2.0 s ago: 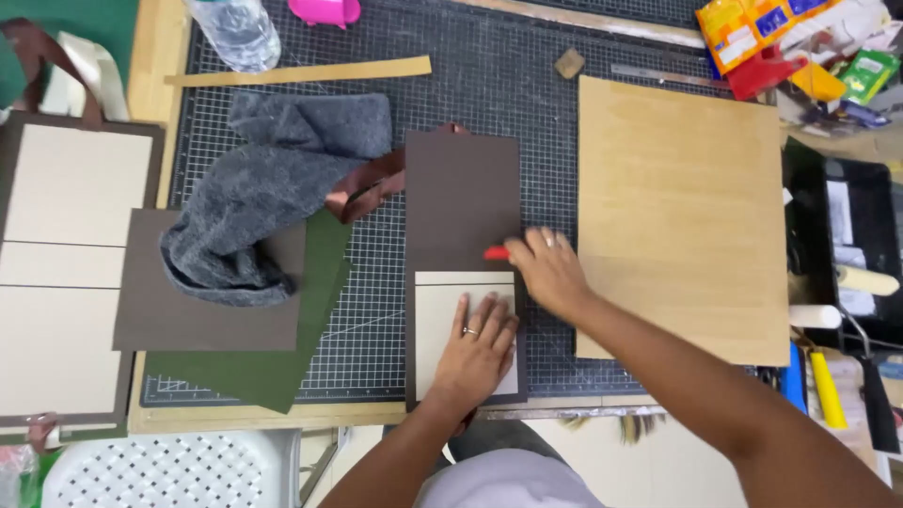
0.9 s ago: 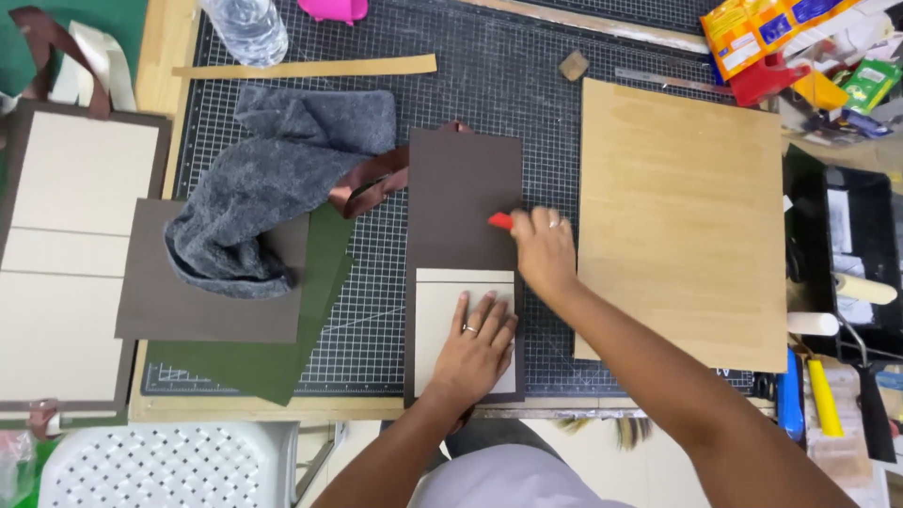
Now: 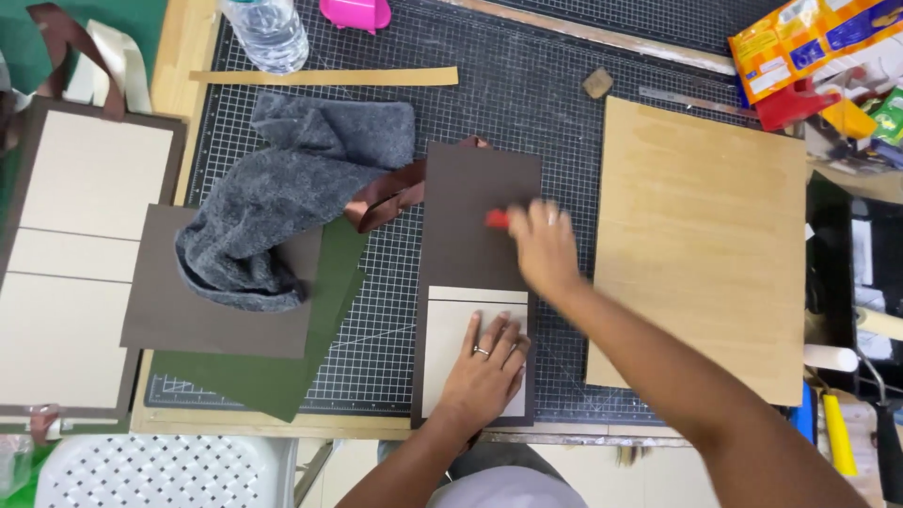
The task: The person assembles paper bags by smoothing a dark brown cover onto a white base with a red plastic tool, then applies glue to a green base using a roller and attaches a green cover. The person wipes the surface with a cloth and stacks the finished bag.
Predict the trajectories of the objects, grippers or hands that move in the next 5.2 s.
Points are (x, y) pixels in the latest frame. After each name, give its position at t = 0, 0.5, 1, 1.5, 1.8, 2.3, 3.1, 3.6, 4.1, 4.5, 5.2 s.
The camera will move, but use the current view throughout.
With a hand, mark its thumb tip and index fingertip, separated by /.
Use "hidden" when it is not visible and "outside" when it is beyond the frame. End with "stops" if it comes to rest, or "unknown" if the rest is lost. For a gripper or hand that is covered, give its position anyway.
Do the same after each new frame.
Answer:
red plastic scraper: (499, 219) (492, 191) (464, 166) (445, 145) (438, 212) (441, 233) (493, 253) (511, 277) (530, 254) (543, 206) (512, 269)
dark brown covered board with white panel and ribbons: (478, 282) (478, 282) (478, 282) (478, 282) (478, 282) (478, 282) (478, 282) (478, 282) (481, 282) (450, 261) (473, 281)
left hand: (524, 368)/(525, 341) (527, 368)/(529, 338) (524, 370)/(526, 338) (524, 369)/(525, 337) (523, 370)/(525, 339) (526, 372)/(524, 343) (524, 369)/(526, 339) (522, 364)/(522, 341) (460, 226)/(422, 201) (395, 182)/(395, 194) (405, 402)/(406, 386)
right hand: (521, 225)/(516, 213) (510, 191)/(505, 184) (490, 169)/(481, 163) (471, 154)/(460, 144) (467, 218)/(454, 205) (457, 243)/(455, 232) (505, 260)/(508, 251) (523, 289)/(522, 274) (524, 249)/(543, 234) (544, 201)/(542, 176) (509, 280)/(517, 254)

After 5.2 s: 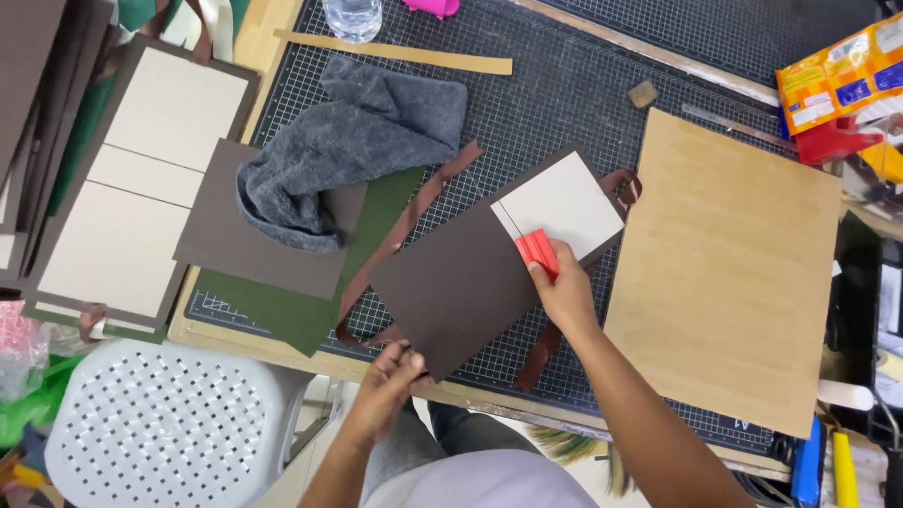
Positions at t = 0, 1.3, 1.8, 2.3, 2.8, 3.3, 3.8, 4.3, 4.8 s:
red plastic scraper: (538, 253) (486, 240) (490, 245) (546, 318) (527, 283) (477, 207) (499, 249) (507, 255) (489, 249)
left hand: (418, 359)/(421, 347) (462, 315)/(433, 316) (460, 313)/(432, 323) (446, 326)/(423, 338) (492, 313)/(483, 288) (493, 316)/(484, 287) (491, 315)/(480, 285) (494, 317)/(482, 287) (483, 306)/(471, 279)
right hand: (533, 262)/(545, 241) (488, 257)/(500, 252) (492, 263)/(505, 257) (548, 335)/(564, 321) (531, 292)/(525, 270) (483, 209)/(479, 193) (507, 250)/(496, 234) (514, 256)/(504, 241) (492, 265)/(499, 240)

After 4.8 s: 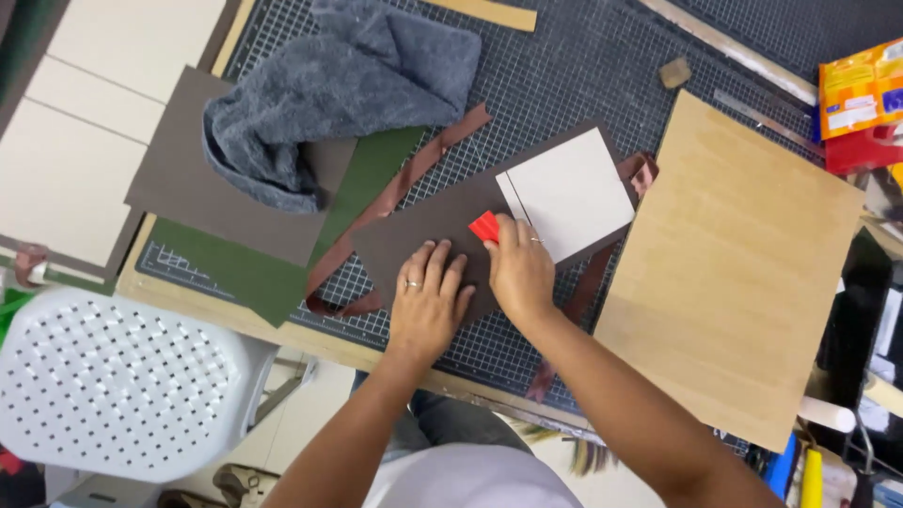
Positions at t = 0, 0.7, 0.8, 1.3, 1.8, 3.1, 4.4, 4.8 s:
red plastic scraper: (485, 227) (492, 197) (489, 202) (486, 196) (480, 197) (482, 239) (579, 229) (578, 227)
left hand: (473, 288)/(463, 258) (470, 295)/(462, 260) (469, 296)/(461, 260) (467, 300)/(460, 261) (465, 301)/(460, 262) (462, 305)/(458, 263) (510, 462)/(542, 385) (511, 476)/(531, 424)
right hand: (487, 244)/(498, 219) (490, 214)/(507, 196) (485, 220)/(504, 200) (484, 212)/(501, 198) (480, 216)/(494, 201) (479, 254)/(495, 245) (572, 242)/(593, 224) (574, 239)/(596, 220)

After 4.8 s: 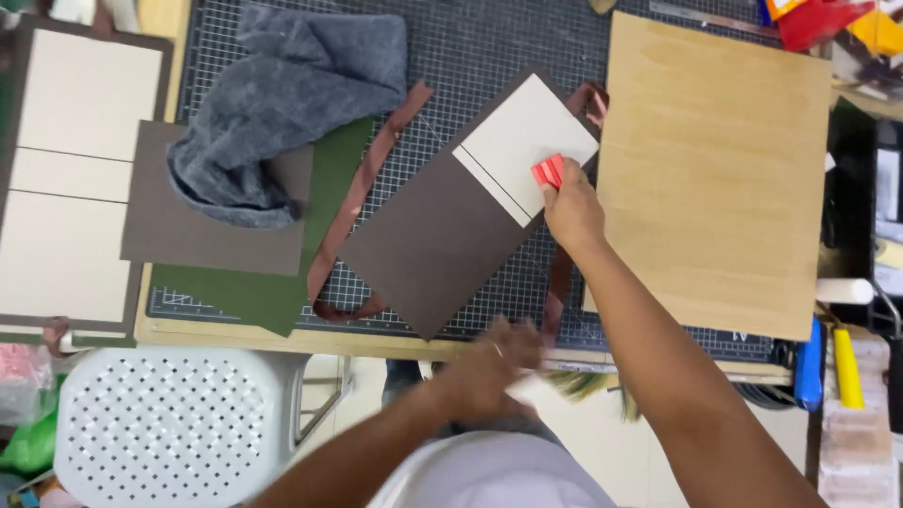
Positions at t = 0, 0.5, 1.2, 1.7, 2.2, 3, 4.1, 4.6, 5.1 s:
red plastic scraper: (549, 172) (552, 176) (513, 225) (494, 237) (458, 199) (439, 178) (445, 186) (515, 250) (492, 228)
left hand: (535, 417)/(546, 367) (533, 423)/(553, 385) (440, 323)/(391, 317) (444, 287)/(435, 288) (447, 286)/(441, 287) (459, 282)/(453, 287) (457, 285)/(448, 287) (452, 278)/(436, 276) (430, 279)/(425, 283)
right hand: (548, 185)/(565, 161) (551, 184)/(565, 164) (515, 238)/(526, 220) (495, 248)/(512, 245) (465, 212)/(479, 208) (449, 190)/(465, 181) (452, 197)/(465, 191) (518, 260)/(534, 245) (502, 234)/(498, 211)

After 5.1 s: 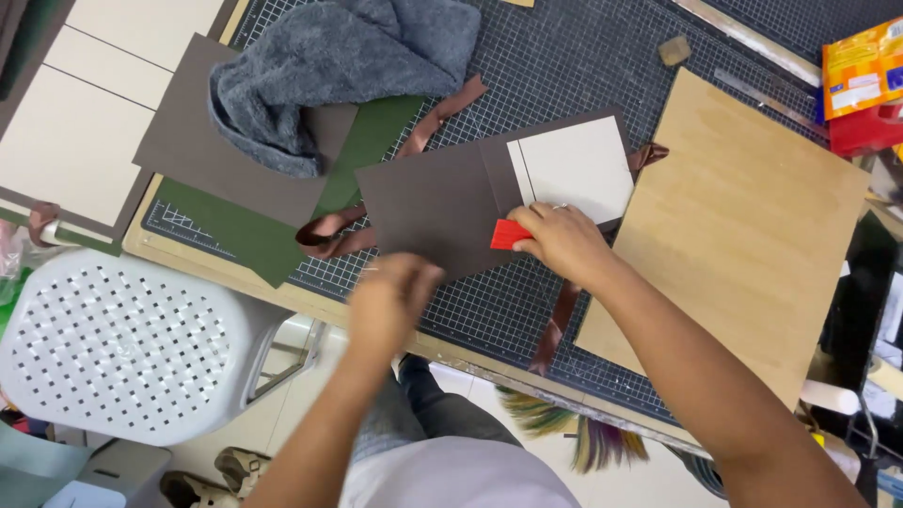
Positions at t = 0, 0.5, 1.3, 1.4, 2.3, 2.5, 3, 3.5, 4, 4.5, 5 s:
red plastic scraper: (509, 236) (481, 153) (519, 252) (528, 253) (621, 146) stops
small tan rubber block: (674, 51) (674, 51) (674, 51) (674, 51) (680, 55) (513, 152) (471, 211) (442, 198) (514, 173) (527, 115) (515, 178)
left hand: (434, 269)/(427, 272) (489, 292)/(489, 265) (485, 291)/(486, 262) (487, 292)/(485, 263) (489, 292)/(486, 265) (486, 293)/(486, 269) (488, 287)/(489, 269) (487, 287)/(485, 271) (468, 231)/(448, 181) (444, 308)/(441, 275) (403, 263)/(373, 254)
right hand: (514, 247)/(516, 224) (492, 164)/(489, 139) (528, 255)/(522, 238) (536, 257)/(527, 240) (665, 62)/(675, 54) (534, 125)/(505, 121) (471, 220)/(465, 196) (435, 204)/(434, 179) (517, 168)/(522, 150) (525, 113)/(528, 94) (518, 179)/(519, 157)

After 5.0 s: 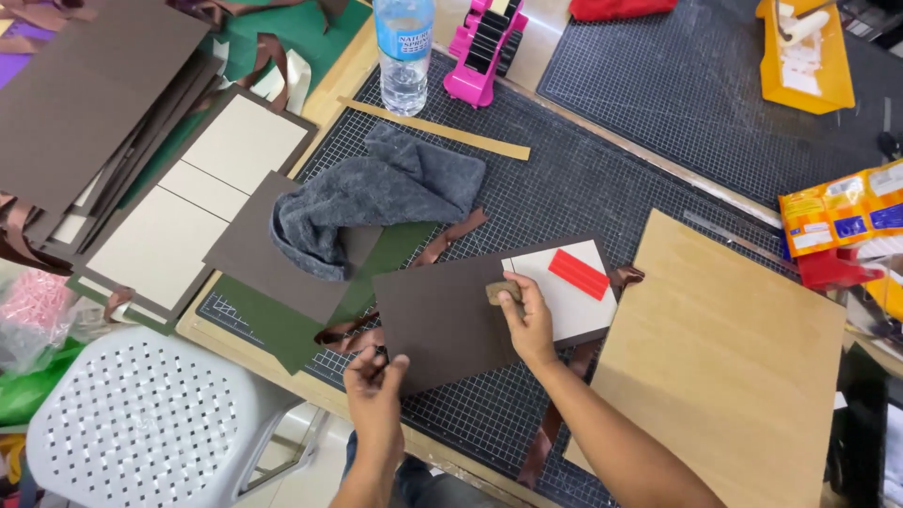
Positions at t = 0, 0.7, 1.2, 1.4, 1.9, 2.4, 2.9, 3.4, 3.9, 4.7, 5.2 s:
dark brown covered board with white panel and ribbons: (492, 313) (274, 224) outside (105, 100) (115, 112) (115, 112) (115, 112) (115, 112) (115, 112) hidden hidden
small tan rubber block: (502, 292) (585, 251) (515, 273) (513, 273) (486, 254) (493, 263) (493, 263) (493, 263) (493, 263) (493, 263) hidden
green base board with white panels and white ribbon: hidden hidden hidden hidden hidden hidden (137, 159) (9, 43) (495, 251) (807, 478) (776, 430)
left hand: (398, 362)/(373, 352) (97, 294)/(124, 255) outside outside (155, 261)/(92, 229) (128, 243)/(120, 245) (80, 208)/(77, 206) outside (378, 343)/(387, 302) (568, 250)/(687, 212) (649, 380)/(692, 289)
right hand: (504, 294)/(506, 275) (590, 248)/(600, 238) (516, 269)/(532, 259) (511, 269)/(537, 257) (467, 235)/(481, 237) (114, 282)/(192, 250) (130, 281)/(174, 248) (33, 206)/(75, 157) (508, 370)/(502, 339) outside (866, 485)/outside

